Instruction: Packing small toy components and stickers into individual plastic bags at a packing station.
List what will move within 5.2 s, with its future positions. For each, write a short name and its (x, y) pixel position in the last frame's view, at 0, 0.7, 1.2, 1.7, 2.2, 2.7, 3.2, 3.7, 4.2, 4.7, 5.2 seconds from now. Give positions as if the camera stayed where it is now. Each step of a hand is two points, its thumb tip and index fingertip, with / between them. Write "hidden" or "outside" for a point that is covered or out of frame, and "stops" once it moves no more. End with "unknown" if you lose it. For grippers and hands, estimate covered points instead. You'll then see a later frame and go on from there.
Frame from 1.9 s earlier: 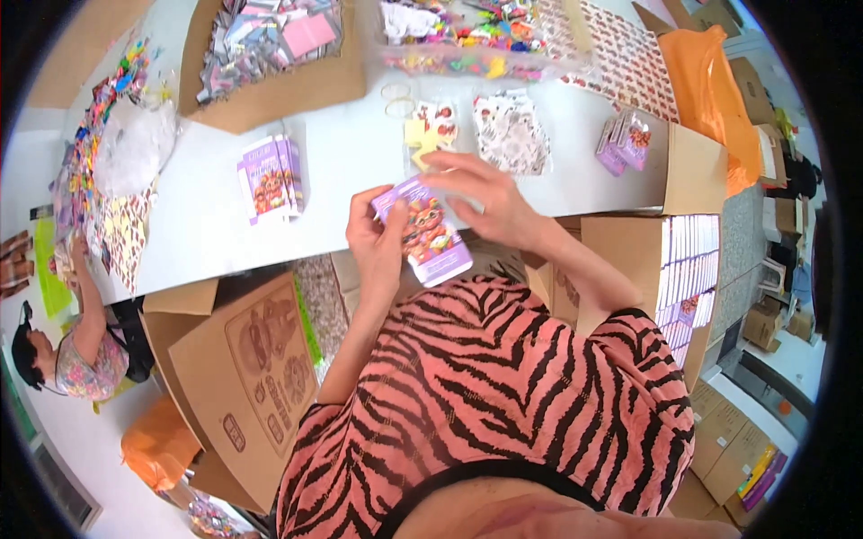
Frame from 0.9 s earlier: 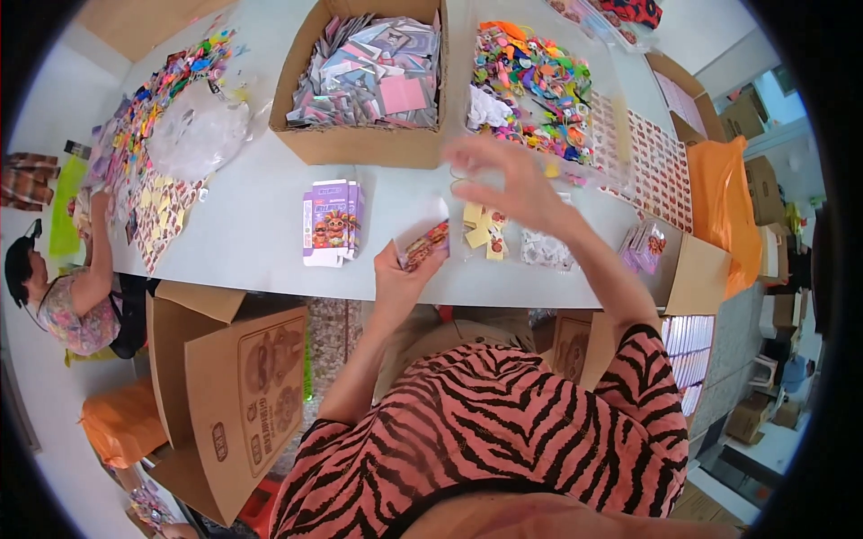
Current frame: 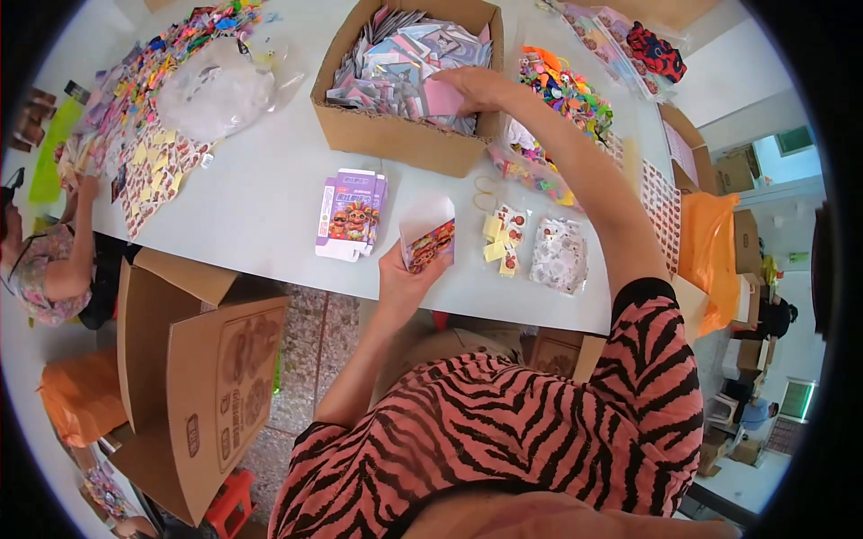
purple cartoon-printed box: (429, 243) (434, 238) (447, 251) (456, 254) (446, 247) (459, 243) (468, 250) (468, 253) (488, 245) (504, 261) (496, 268)
pink card packet: (442, 96) (451, 168) (452, 230) hidden hidden hidden hidden hidden hidden hidden hidden
white ring and small yellow toy: hidden hidden hidden hidden hidden hidden hidden hidden (587, 148) (547, 234) (529, 239)
left hand: (446, 258)/(437, 234) (451, 259)/(441, 236) (466, 267)/(455, 246) (471, 273)/(473, 254) (466, 268)/(460, 245) (477, 263)/(473, 244) (482, 270)/(478, 249) (483, 275)/(479, 251) (499, 268)/(494, 244) (516, 285)/(514, 262) (511, 290)/(507, 267)
right hand: (461, 114)/(437, 81) (451, 130)/(446, 120) (498, 217)/(448, 210) (501, 257)/(449, 265) (567, 162)/(557, 138) (544, 176)/(543, 170) (556, 163)/(554, 160) (527, 164)/(536, 158) (592, 153)/(594, 148) (551, 234)/(555, 220) (526, 251)/(525, 230)

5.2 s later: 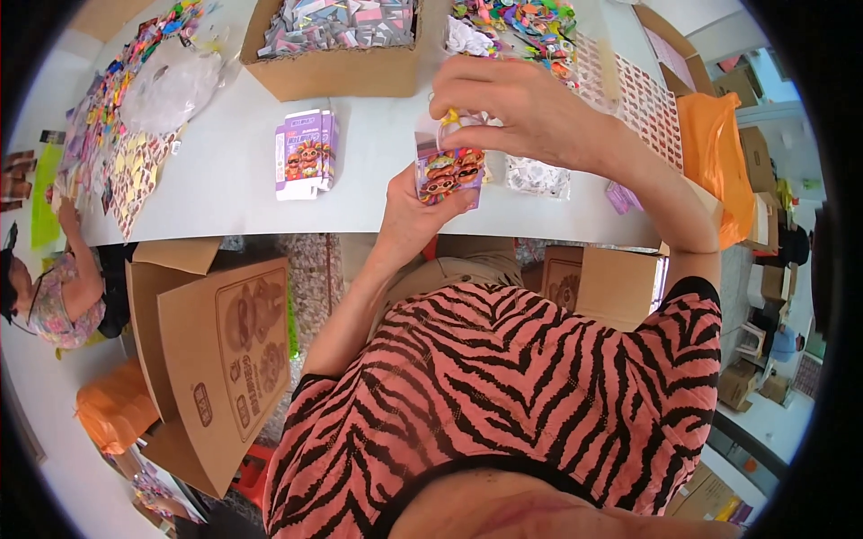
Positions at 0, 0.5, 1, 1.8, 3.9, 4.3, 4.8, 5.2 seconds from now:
purple cartoon-printed box: (449, 172) (450, 172) (440, 172) (426, 166) (450, 209) (427, 196) (433, 198) (436, 197)
left hand: (470, 193)/(463, 170) (469, 190)/(460, 165) (464, 186)/(452, 157) (442, 175)/(421, 152) (466, 217)/(452, 192) (444, 207)/(430, 179) (450, 209)/(433, 189) (455, 208)/(439, 178)
right hand: (457, 138)/(448, 115) (467, 147)/(464, 126) (465, 164)/(446, 148) (468, 169)/(456, 154) (501, 196)/(483, 191) (537, 142)/(528, 128) (513, 150)/(512, 129) (532, 142)/(528, 134)

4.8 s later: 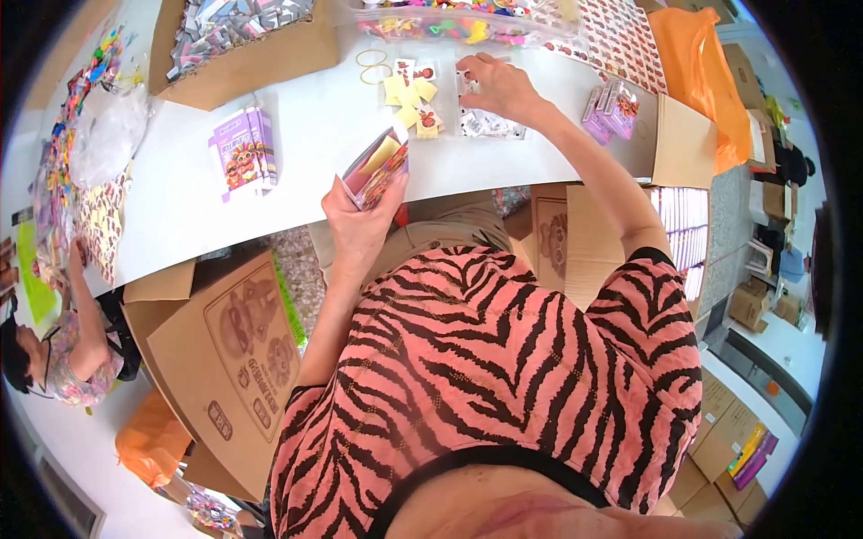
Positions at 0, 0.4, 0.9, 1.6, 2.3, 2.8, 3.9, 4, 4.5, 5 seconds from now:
purple cartoon-printed box: (378, 170) (380, 168) (402, 170) (371, 170) (391, 201) (402, 247) (406, 257) stops
left hand: (399, 177)/(376, 159) (403, 175)/(379, 146) (424, 181)/(401, 149) (415, 180)/(403, 151) (381, 205)/(343, 166) (382, 240)/(368, 219) (387, 253)/(385, 234) (386, 251)/(384, 233) (384, 242)/(383, 234) (387, 252)/(386, 241)
right hand: (465, 93)/(459, 71) (484, 80)/(479, 72) (423, 147)/(407, 140) (415, 172)/(399, 116) (420, 182)/(401, 154) (422, 226)/(410, 212) (429, 241)/(410, 227) (428, 237)/(410, 223) (422, 231)/(415, 228) (435, 238)/(415, 231)

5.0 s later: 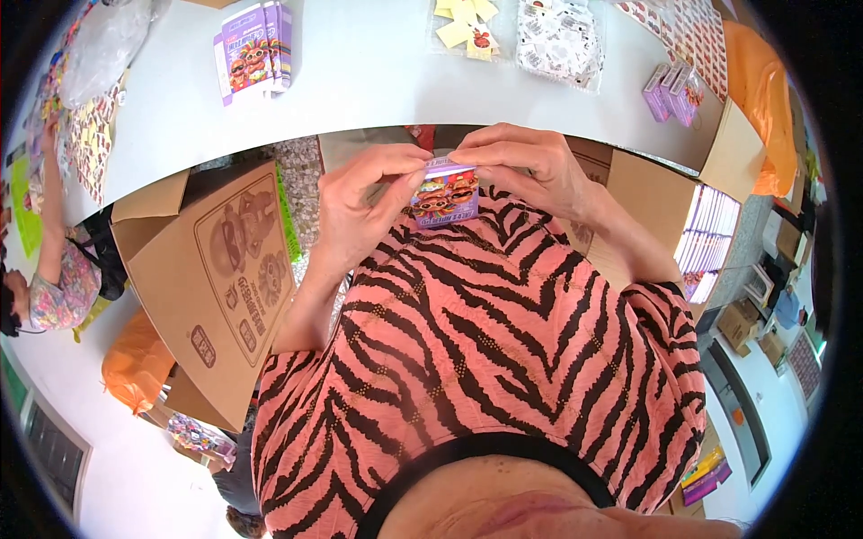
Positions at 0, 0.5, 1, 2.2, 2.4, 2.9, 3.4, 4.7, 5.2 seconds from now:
purple cartoon-printed box: (445, 193) (449, 191) (697, 79) (633, 49) (641, 50) stops
purple cartoon-printed box: (245, 57) (245, 57) (245, 57) (255, 49) (237, 45) (382, 83) (450, 40) (454, 90) (435, 78)
left hand: (418, 178)/(420, 165) (417, 184)/(418, 162) (380, 114)/(378, 85) (281, 48)/(216, 48) (268, 45)/(199, 49) (349, 71)/(372, 10) (467, 87)/(386, 1) (440, 78)/(416, 53) (457, 89)/(397, 31)
right hand: (477, 172)/(456, 159) (470, 187)/(452, 156) (697, 88)/(709, 72) (646, 52)/(654, 30) (644, 46)/(649, 20) (482, 9)/outside outside (489, 69)/(482, 51) (470, 70)/(461, 50)

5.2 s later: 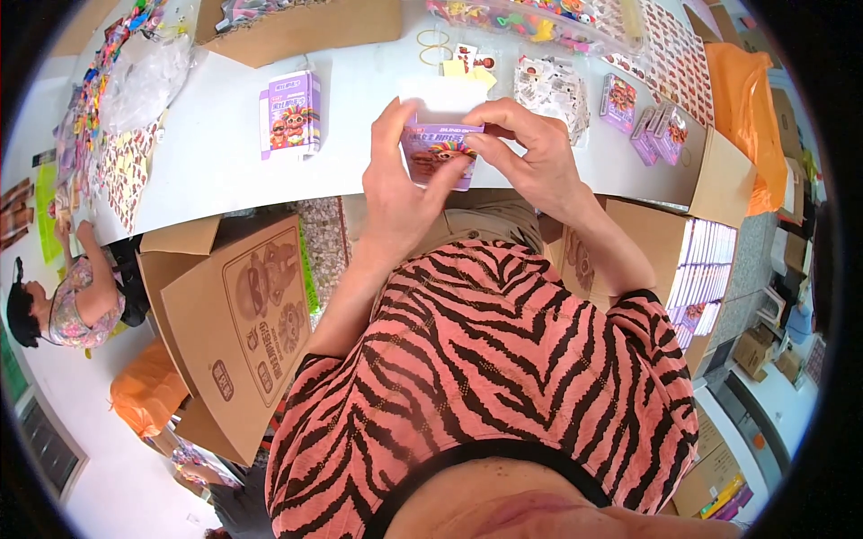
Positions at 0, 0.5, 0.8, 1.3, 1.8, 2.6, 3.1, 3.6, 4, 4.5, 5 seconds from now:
purple cartoon-printed box: (440, 151) (434, 140) (429, 141) (441, 142) (441, 151) (439, 152) (448, 164) (461, 213) (455, 224) stops
left hand: (459, 159)/(408, 111) (457, 153)/(386, 95) (454, 153)/(382, 94) (457, 156)/(395, 97) (459, 158)/(397, 97) (460, 165)/(408, 106) (467, 182)/(425, 123) (463, 193)/(441, 162) (458, 215)/(434, 183) (465, 223)/(439, 184) (465, 223)/(439, 184)
right hand: (468, 143)/(460, 126) (469, 121)/(454, 81) (457, 128)/(429, 109) (455, 127)/(434, 104) (444, 132)/(427, 118) (471, 139)/(454, 120) (475, 146)/(473, 144) (485, 174)/(470, 162) (483, 193)/(466, 169) (489, 172)/(475, 164) (492, 178)/(477, 171)

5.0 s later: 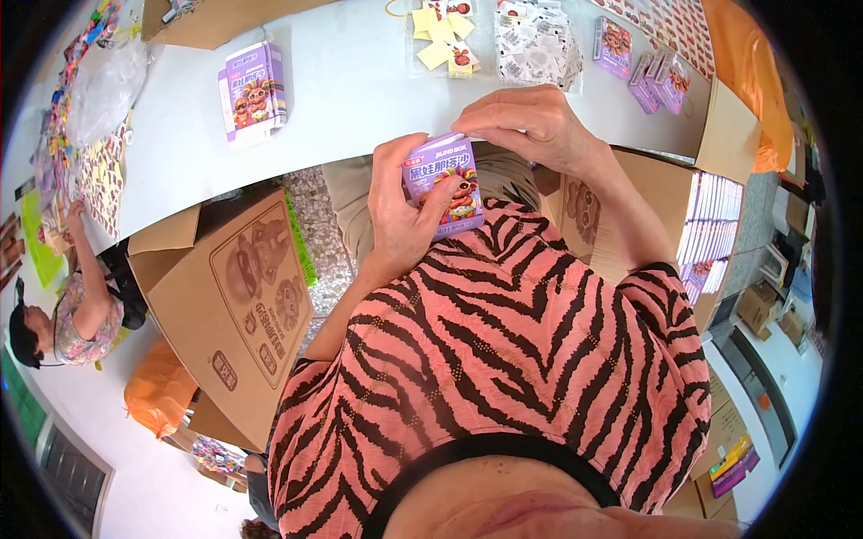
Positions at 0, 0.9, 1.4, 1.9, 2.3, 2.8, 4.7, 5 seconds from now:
purple cartoon-printed box: (444, 185) (445, 186) (440, 187) (442, 193) (441, 187) (415, 162) (337, 101) (347, 87)
left hand: (452, 181)/(419, 141) (456, 184)/(420, 143) (445, 181)/(413, 146) (446, 177)/(421, 155) (447, 173)/(421, 152) (409, 143)/(382, 126) (364, 106)/(347, 83) (374, 103)/(351, 79)
right hand: (477, 130)/(459, 124) (481, 136)/(465, 130) (475, 169)/(453, 137) (464, 169)/(451, 149) (463, 166)/(449, 136) (450, 163)/(431, 109) unknown

